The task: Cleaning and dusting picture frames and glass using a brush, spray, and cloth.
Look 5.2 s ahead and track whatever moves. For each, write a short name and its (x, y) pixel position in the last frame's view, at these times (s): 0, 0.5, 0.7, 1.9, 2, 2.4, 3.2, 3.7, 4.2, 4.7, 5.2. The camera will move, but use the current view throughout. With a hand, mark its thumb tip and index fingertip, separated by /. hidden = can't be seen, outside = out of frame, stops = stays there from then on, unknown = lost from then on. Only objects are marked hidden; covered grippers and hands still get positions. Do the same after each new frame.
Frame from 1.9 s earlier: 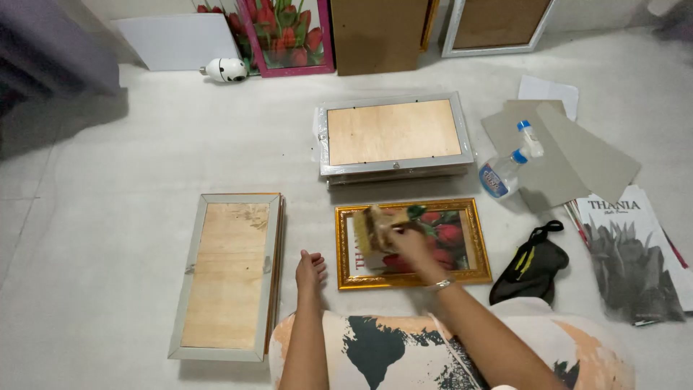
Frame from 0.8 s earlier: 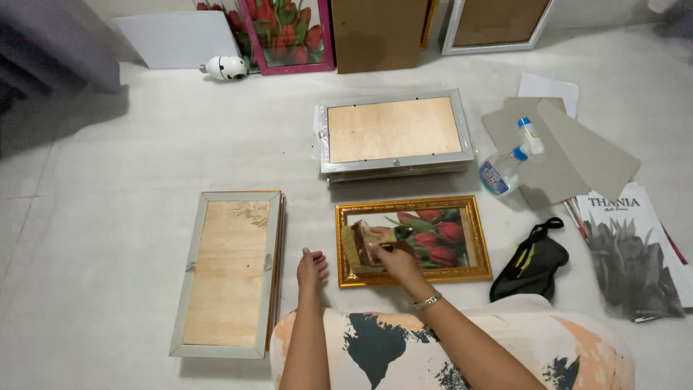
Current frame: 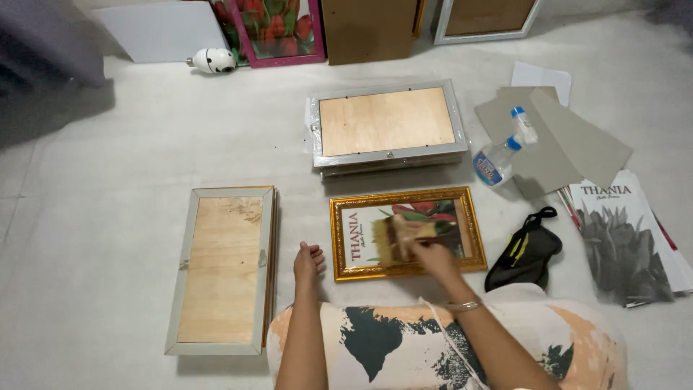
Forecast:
wide paintbrush with green-tipped handle: (404, 235) (453, 243) (508, 235) (373, 222) (359, 218) (446, 196) (470, 170) (446, 193) (403, 236) (378, 246) (371, 230)
right hand: (400, 242)/(414, 255) (452, 252)/(459, 249) (495, 235)/(507, 239) (367, 229)/(376, 228) (344, 221)/(355, 216) (445, 196)/(454, 195) (466, 178)/(468, 173) (437, 193)/(445, 189) (406, 239)/(393, 231) (382, 255)/(373, 244) (371, 237)/(362, 227)

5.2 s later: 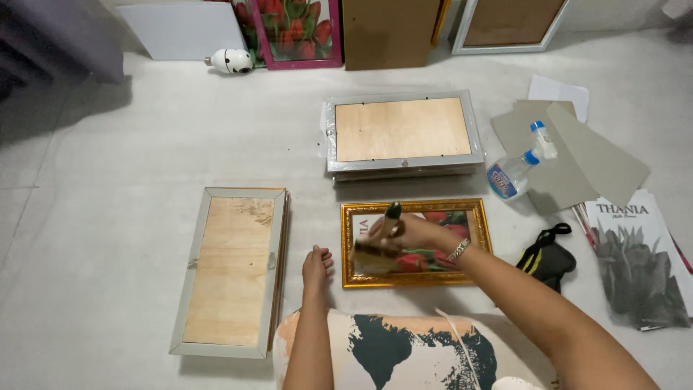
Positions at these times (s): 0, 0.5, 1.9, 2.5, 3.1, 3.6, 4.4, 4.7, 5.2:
wide paintbrush with green-tipped handle: (382, 239) (382, 191) (471, 212) (483, 234) (404, 259) (552, 232) (532, 240) stops
clear spray bottle with blue nozzle: (519, 169) (519, 169) (519, 169) (519, 169) (519, 169) (519, 169) (522, 165) (547, 194) (504, 241)
right hand: (382, 247)/(373, 235) (381, 198)/(381, 190) (471, 220)/(475, 223) (482, 237)/(484, 245) (395, 270)/(402, 267) (555, 238)/(548, 229) (519, 147)/(534, 144) (566, 164)/(560, 152) (485, 241)/(498, 244)

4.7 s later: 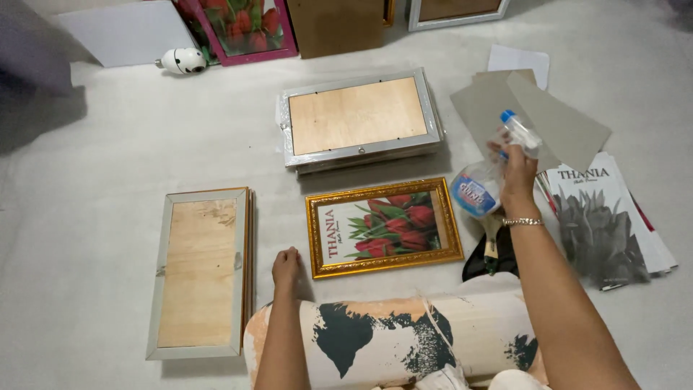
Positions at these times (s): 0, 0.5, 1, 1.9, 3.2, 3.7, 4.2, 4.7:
clear spray bottle with blue nozzle: (491, 175) (460, 224) (405, 244) (472, 149) stops
black and yellow cloth: (487, 258) (487, 258) (487, 258) (487, 258) (433, 284) (385, 293) (391, 288) (397, 288)
left hand: (294, 248)/(296, 253) (295, 248)/(298, 252) (294, 249)/(297, 252) (296, 249)/(298, 253) (345, 261)/(344, 256) (366, 259)/(371, 264) (387, 267)/(382, 249) (406, 281)/(403, 265)
right hand: (506, 144)/(502, 132) (441, 225)/(456, 227) (369, 237)/(385, 238) (510, 176)/(515, 165) (459, 253)/(457, 225) (420, 278)/(410, 235) (420, 253)/(415, 240) (417, 247)/(404, 249)

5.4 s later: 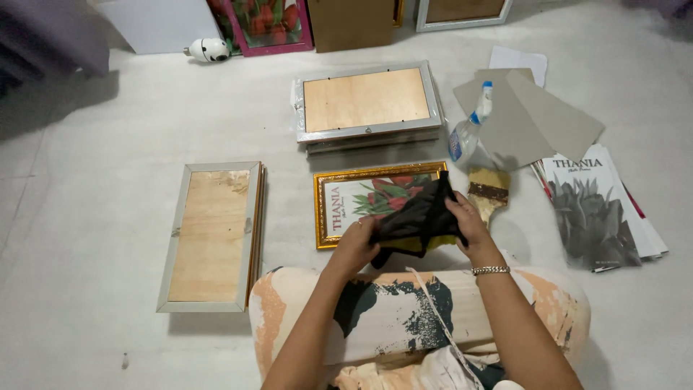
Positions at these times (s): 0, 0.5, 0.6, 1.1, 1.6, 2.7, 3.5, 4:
black and yellow cloth: (418, 222) (418, 233) (431, 227) (411, 231) (417, 242) (400, 222) (362, 207) (433, 211)
left hand: (381, 249)/(377, 227) (389, 241)/(396, 211) (387, 245)/(388, 226) (362, 222)/(361, 210) (375, 237)/(372, 230) (382, 208)/(385, 205) (320, 227)/(314, 213) (315, 220)/(304, 213)
right hand: (446, 199)/(444, 189) (448, 211)/(441, 201) (468, 192)/(462, 187) (465, 217)/(462, 194) (460, 225)/(455, 218) (401, 234)/(403, 207) (360, 232)/(353, 200) (453, 229)/(431, 213)

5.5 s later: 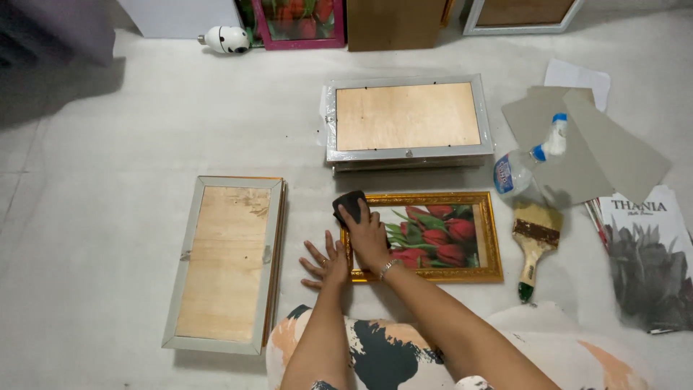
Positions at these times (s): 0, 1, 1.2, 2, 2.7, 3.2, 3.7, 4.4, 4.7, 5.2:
black and yellow cloth: (351, 208) (353, 213) (373, 226) (363, 250) (364, 264) (475, 258) (465, 198) (425, 198) (373, 271) (376, 204)
right hand: (353, 229)/(340, 207) (353, 240)/(341, 214) (385, 251)/(365, 228) (377, 275)/(357, 255) (373, 285)/(362, 272) (488, 275)/(476, 264) (460, 214)/(462, 188) (422, 218)/(418, 190) (393, 293)/(367, 275) (382, 228)/(367, 199)

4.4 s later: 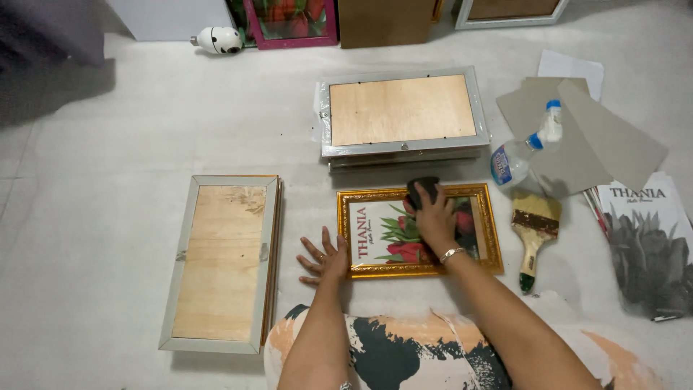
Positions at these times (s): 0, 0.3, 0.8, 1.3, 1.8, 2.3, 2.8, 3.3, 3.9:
black and yellow cloth: (423, 193) (373, 267) (374, 200) (356, 233) (349, 227) (369, 195) (387, 255) (409, 194) (434, 195)
right hand: (420, 213)/(416, 184) (393, 289)/(366, 271) (381, 224)/(365, 195) (356, 254)/(348, 240) (358, 246)/(338, 232) (372, 210)/(355, 195) (397, 271)/(378, 267) (408, 223)/(394, 194) (444, 213)/(422, 199)

